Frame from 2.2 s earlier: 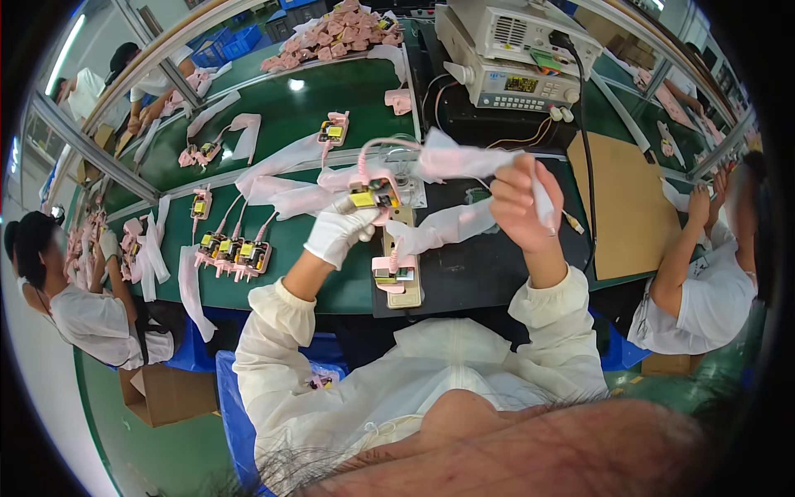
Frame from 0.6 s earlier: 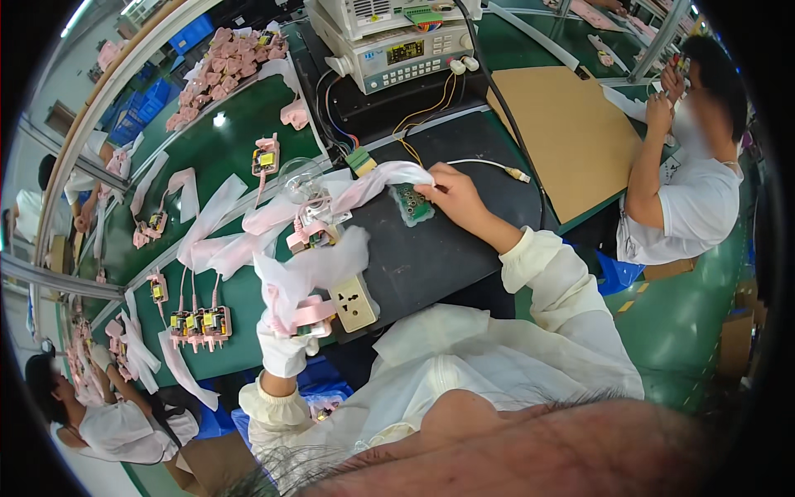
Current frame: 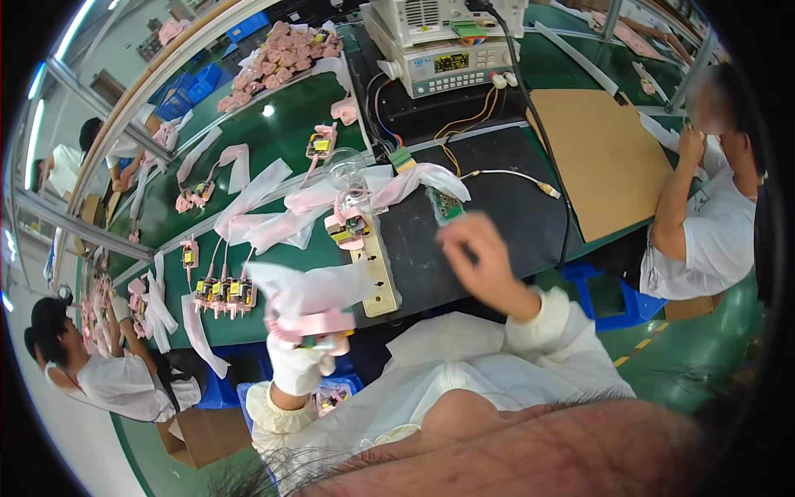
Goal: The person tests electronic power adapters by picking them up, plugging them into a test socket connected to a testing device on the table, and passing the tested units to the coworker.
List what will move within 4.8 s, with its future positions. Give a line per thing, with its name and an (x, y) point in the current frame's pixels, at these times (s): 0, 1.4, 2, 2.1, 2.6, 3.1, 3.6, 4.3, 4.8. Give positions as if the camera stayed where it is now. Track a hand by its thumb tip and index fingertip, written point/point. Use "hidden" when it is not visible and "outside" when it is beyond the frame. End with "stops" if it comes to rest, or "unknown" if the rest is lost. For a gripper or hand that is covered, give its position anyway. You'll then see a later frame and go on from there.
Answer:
pink power adapter with sleeved cable: (313, 331) (594, 137) (584, 151) (584, 151) (584, 151) (584, 151) (584, 151) hidden hidden
pink power adapter with sleeved cable: (320, 143) (312, 143) (114, 277) (100, 304) (302, 319) (396, 277) (353, 272) (355, 289) (362, 289)
left hand: (319, 343)/(311, 313) (322, 155)/(305, 146) (144, 292)/(96, 242) (140, 322)/(88, 273) (321, 336)/(311, 308) (363, 298)/(352, 265) (357, 286)/(356, 273) (368, 303)/(348, 280) (335, 275)/(333, 245)
right hand: (443, 255)/(442, 230) (592, 143)/(592, 145) (476, 277)/(476, 252) (412, 352)/(391, 278) (425, 308)/(383, 309) (403, 292)/(397, 241) (449, 222)/(415, 219) (477, 274)/(465, 267) (468, 200)/(461, 185)

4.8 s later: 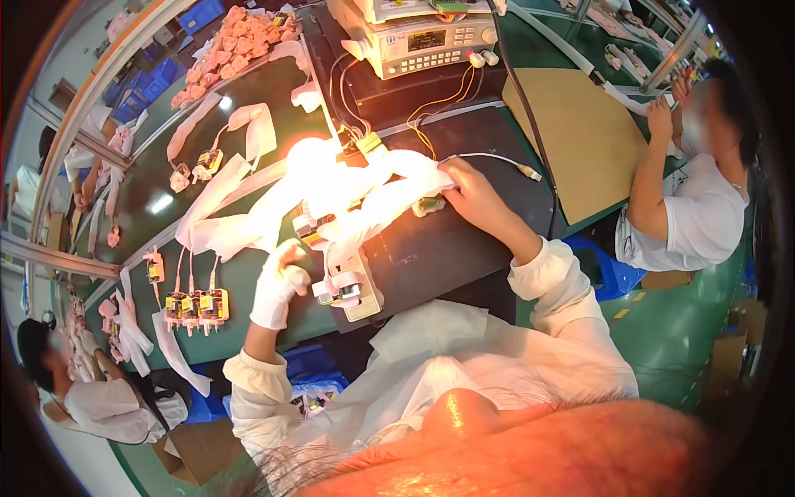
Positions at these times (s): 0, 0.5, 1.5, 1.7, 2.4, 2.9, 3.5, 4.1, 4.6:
pink power adapter with sleeved cable: (313, 226) (315, 224) (362, 322) (504, 236) (616, 100) (555, 132) (567, 148) (567, 148) hidden
pink power adapter with sleeved cable: (207, 164) (207, 164) (207, 164) (207, 164) (236, 144) (185, 139) (241, 156) (381, 182) (313, 208)
left hand: (308, 277)/(303, 245) (324, 243)/(317, 223) (353, 326)/(327, 270) (350, 260)/(337, 196) (248, 147)/(231, 132) (177, 148)/(171, 126) (252, 295)/(239, 123) (336, 217)/(333, 166) (308, 231)/(311, 218)
right hand: (446, 187)/(438, 172) (443, 183)/(437, 169) (363, 362)/(357, 261) (494, 300)/(500, 182) (612, 106)/(608, 100) (570, 138)/(578, 135) (426, 220)/(413, 199) (391, 222)/(387, 192) (390, 206)/(377, 205)

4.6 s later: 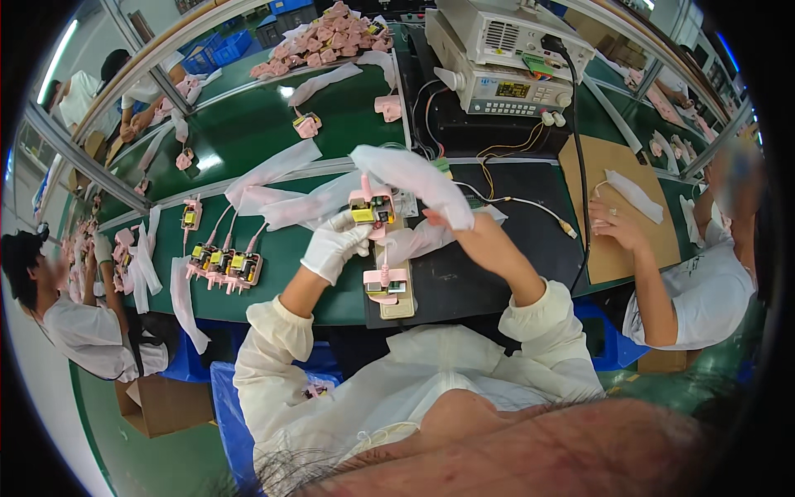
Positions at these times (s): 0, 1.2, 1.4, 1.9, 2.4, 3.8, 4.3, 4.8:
pink power adapter with sleeved cable: (386, 285) (385, 282) (383, 283) (385, 281) (329, 301) (692, 215) (589, 191) (595, 194)
pink power adapter with sleeved cable: (371, 209) (374, 221) stops
pink power adapter with sleeved cable: (307, 124) (307, 124) (307, 124) (307, 124) (307, 124) (359, 119) (348, 118) (205, 157)
left hand: (367, 226)/(370, 216) (368, 297)/(370, 268) (383, 303)/(377, 275) (389, 299)/(380, 280) (325, 317)/(329, 290) (362, 127)/(341, 104) (346, 118)/(351, 107) (212, 188)/(207, 94)
right hand: (449, 224)/(436, 220) (497, 213)/(494, 209) (492, 221)/(491, 212) (493, 214)/(489, 203) (486, 217)/(488, 209) (690, 251)/(689, 228) (587, 201)/(588, 197) (566, 256)/(564, 247)

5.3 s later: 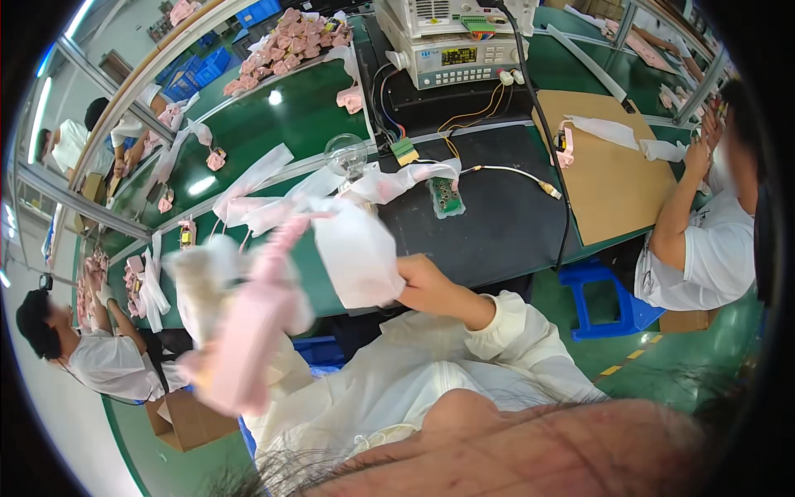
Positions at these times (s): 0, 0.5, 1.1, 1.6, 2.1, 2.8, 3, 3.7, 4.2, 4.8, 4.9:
pink power adapter with sleeved cable: (242, 344) (397, 261) (363, 260) (349, 265) (354, 276) stops
left hand: (192, 299)/(209, 219) (382, 295)/(367, 234) (356, 283)/(355, 262) (351, 282)/(349, 266) (353, 287)/(348, 272) (349, 234)/(344, 208) (348, 239)/(346, 211) (343, 237)/(342, 214) (345, 238)/(342, 217) (344, 229)/(341, 211) (344, 229)/(340, 211)
right hand: (380, 291)/(367, 274) (406, 284)/(396, 260) (399, 268)/(386, 249) (428, 243)/(409, 253) (435, 277)/(439, 285) (464, 193)/(468, 177) (466, 193)/(462, 182) (464, 194)/(464, 181) (466, 194)/(463, 182) (461, 192)/(458, 179) (460, 192)/(456, 180)

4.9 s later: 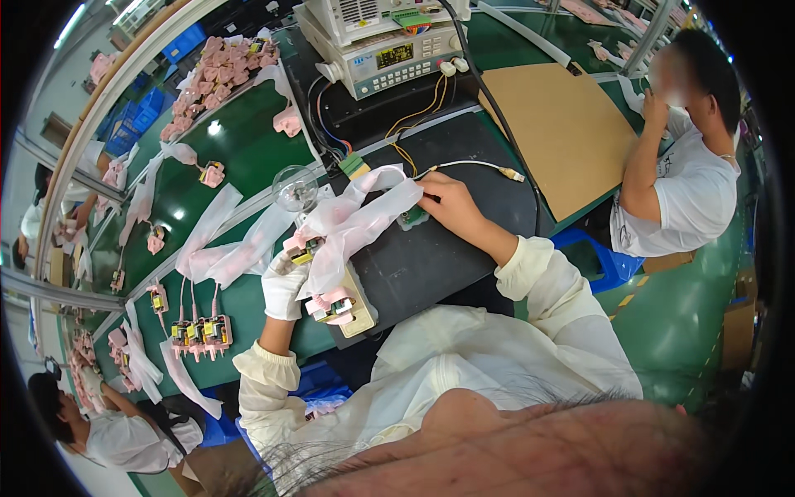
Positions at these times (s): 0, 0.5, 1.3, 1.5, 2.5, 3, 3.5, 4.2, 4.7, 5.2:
pink power adapter with sleeved cable: (303, 247) (236, 244) (427, 177) (536, 202) (567, 112) (545, 136) (545, 136) (545, 136) (545, 136) hidden
pink power adapter with sleeved cable: (287, 121) (287, 121) (287, 121) (287, 121) (287, 121) (289, 124) (249, 141) (122, 252) (349, 244) (276, 219)
left hand: (309, 264)/(300, 246) (238, 248)/(234, 234) (258, 187)/(259, 163) (183, 202)/(176, 187) (242, 190)/(236, 177) (293, 130)/(286, 104) (251, 135)/(246, 118) (108, 378)/(67, 187) (359, 290)/(313, 196) (283, 247)/(285, 229)
right hand: (419, 199)/(412, 187) (433, 190)/(419, 176) (448, 219)/(451, 151) (565, 233)/(532, 183) (578, 124)/(578, 114) (589, 189)/(594, 177) (581, 207)/(584, 202) (370, 333)/(332, 276) (380, 261)/(365, 244) (333, 231)/(322, 210)

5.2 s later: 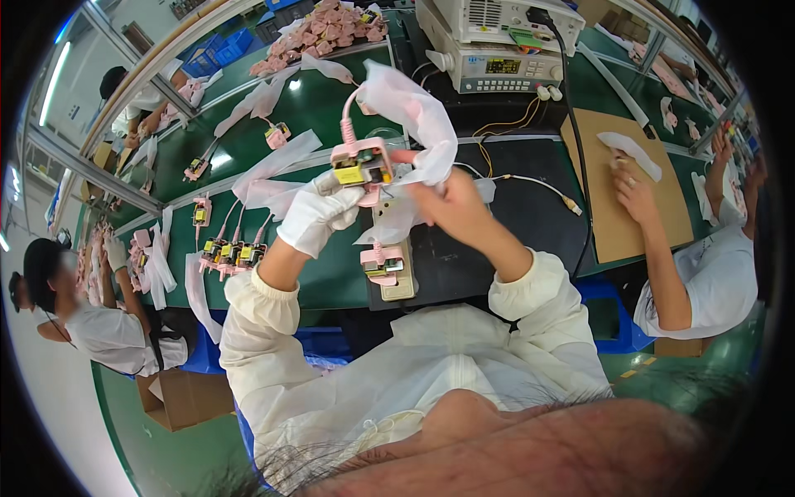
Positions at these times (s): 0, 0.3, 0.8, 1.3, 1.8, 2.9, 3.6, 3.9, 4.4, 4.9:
pink power adapter with sleeved cable: (383, 263) (383, 263) (383, 263) (383, 263) (382, 263) (345, 281) (550, 259) (701, 198) (603, 167) (595, 167)
pink power adapter with sleeved cable: (361, 168) (361, 198) (379, 207) stops
pink power adapter with sleeved cable: (368, 103) (368, 103) (368, 103) (368, 103) (368, 103) (368, 103) (368, 103) (368, 103) (407, 79) (326, 42)
left hand: (362, 193)/(367, 180) (363, 214)/(366, 201) (377, 229)/(371, 206) (368, 250)/(358, 215) (384, 287)/(382, 262) (347, 294)/(346, 266) (432, 214)/(438, 182) (371, 115)/(362, 91) (382, 108)/(382, 89) (261, 106)/(281, 38)
right hand: (414, 193)/(409, 173) (460, 209)/(451, 199) (528, 199)/(508, 191) (508, 184)/(501, 179) (490, 199)/(488, 192) (482, 263)/(478, 240) (569, 279)/(554, 239) (692, 222)/(697, 196) (605, 173)/(606, 165) (603, 216)/(604, 192)

